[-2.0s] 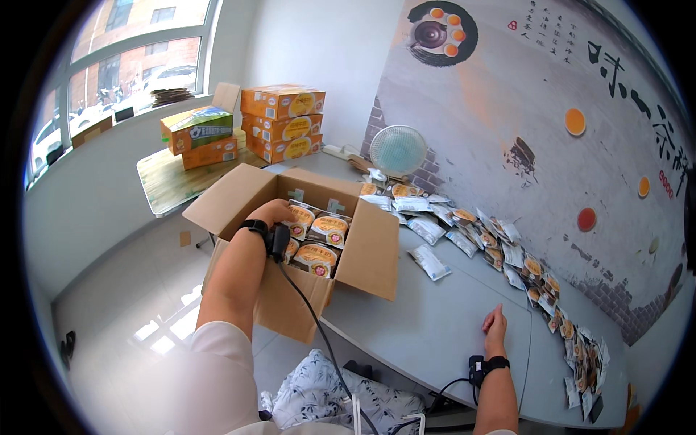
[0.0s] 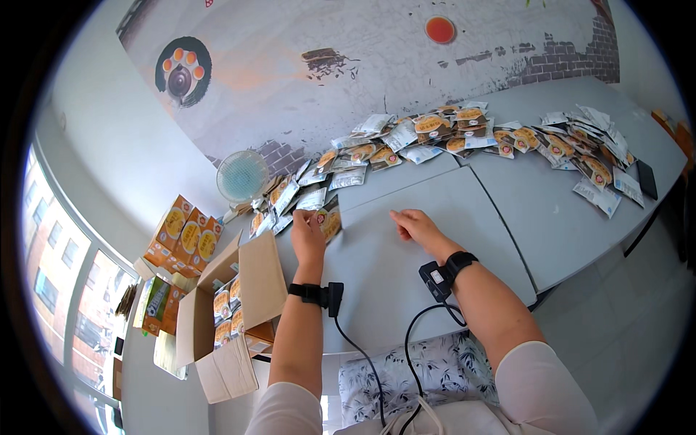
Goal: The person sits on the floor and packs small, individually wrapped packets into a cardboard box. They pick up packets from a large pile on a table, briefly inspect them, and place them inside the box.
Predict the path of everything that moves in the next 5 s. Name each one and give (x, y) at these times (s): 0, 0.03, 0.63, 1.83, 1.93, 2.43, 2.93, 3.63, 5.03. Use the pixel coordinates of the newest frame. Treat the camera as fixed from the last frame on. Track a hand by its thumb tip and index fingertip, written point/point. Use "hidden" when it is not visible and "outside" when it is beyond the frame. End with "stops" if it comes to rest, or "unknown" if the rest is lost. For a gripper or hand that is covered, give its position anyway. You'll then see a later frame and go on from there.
brown and orange walnut milk packet: (329, 222) (333, 222) (386, 247) (355, 219) (355, 218) (364, 217) (382, 223) (383, 251) (349, 241)
left hand: (315, 217)/(311, 218) (315, 216)/(311, 218) (355, 229)/(355, 229) (364, 235)/(363, 225) (367, 236)/(364, 224) (379, 245)/(370, 220) (361, 234)/(361, 226) (362, 227)/(365, 235) (347, 246)/(350, 233)
right hand: (392, 213)/(398, 229) (391, 213)/(396, 229) (387, 215)/(387, 229) (384, 229)/(392, 242) (384, 230)/(394, 242) (389, 225)/(389, 230) (404, 212)/(398, 215) (394, 237)/(386, 238) (395, 206)/(376, 224)

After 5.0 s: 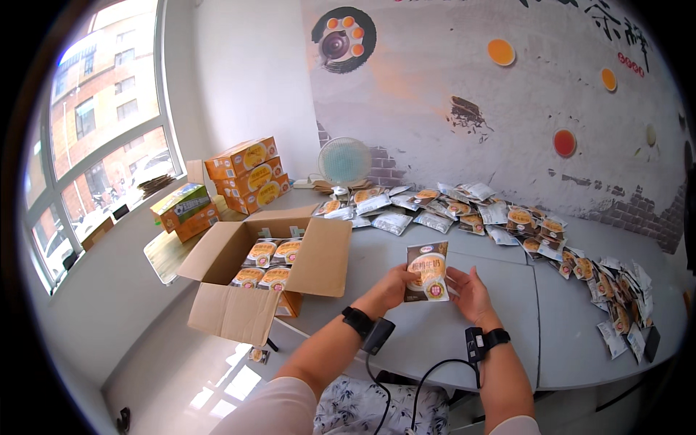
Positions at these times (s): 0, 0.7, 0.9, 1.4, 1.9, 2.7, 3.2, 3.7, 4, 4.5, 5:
brown and orange walnut milk packet: (426, 272) (265, 250) (266, 266) (275, 272) stops
brown and orange walnut milk packet: (391, 223) (391, 223) (391, 223) (391, 223) (391, 223) (391, 223) (392, 220) (395, 218) (403, 214) (427, 264) (439, 294)
left hand: (418, 275)/(423, 266) (259, 243)/(260, 240) (262, 258)/(261, 255) (270, 266)/(270, 265) (285, 248)/(277, 239) (398, 246)/(393, 242) (398, 238)/(396, 231) (394, 230)/(392, 226) (393, 218)/(392, 214) (410, 234)/(405, 235) (414, 264)/(412, 267)
right hand: (473, 267)/(448, 271) (481, 265)/(457, 270) (482, 265)/(457, 270) (480, 265)/(456, 271) (475, 268)/(451, 274) (472, 271)/(448, 277) (473, 272)/(449, 278) (472, 271)/(448, 277) (471, 269)/(447, 276) (465, 270)/(450, 270) (454, 274)/(443, 278)

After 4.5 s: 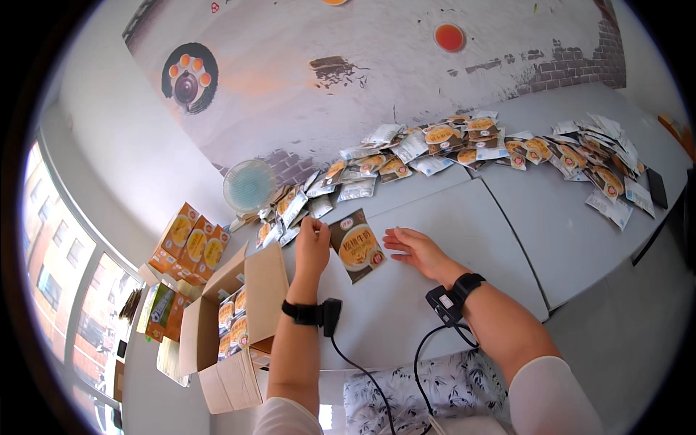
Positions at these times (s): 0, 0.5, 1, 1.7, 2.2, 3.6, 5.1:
brown and orange walnut milk packet: (357, 246) (382, 271) (380, 273) (388, 268) (383, 265) (241, 301) (234, 307)
left hand: (326, 226)/(322, 230) (346, 252)/(347, 256) (348, 253)/(350, 257) (379, 267)/(377, 259) (382, 261)/(380, 251) (236, 305)/(235, 310) (355, 254)/(359, 265)
right hand: (399, 229)/(387, 236) (389, 241)/(383, 249) (392, 243)/(389, 253) (399, 238)/(398, 248) (412, 218)/(402, 229) stops

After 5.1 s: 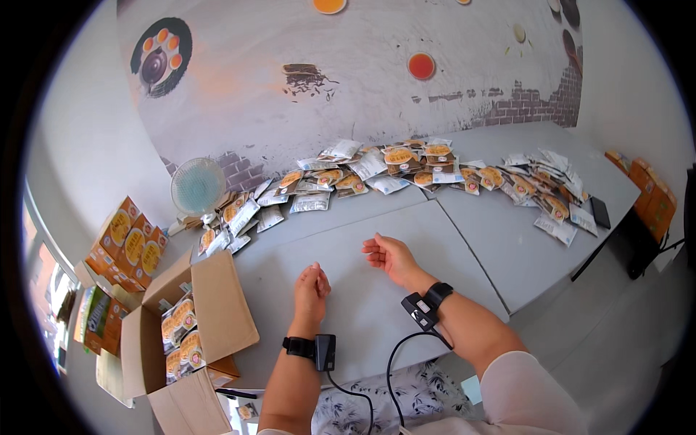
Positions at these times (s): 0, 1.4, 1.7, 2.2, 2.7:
brown and orange walnut milk packet: (388, 184) (380, 184) (375, 186) (351, 217) (317, 261)
left hand: (317, 265)/(320, 276) (334, 263)/(333, 282) (336, 261)/(335, 281) (346, 259)/(362, 269) (313, 253)/(324, 246)
right hand: (378, 235)/(367, 245) (396, 191)/(394, 187) (389, 190)/(386, 186) (368, 181)/(372, 182) (363, 250)/(368, 251)

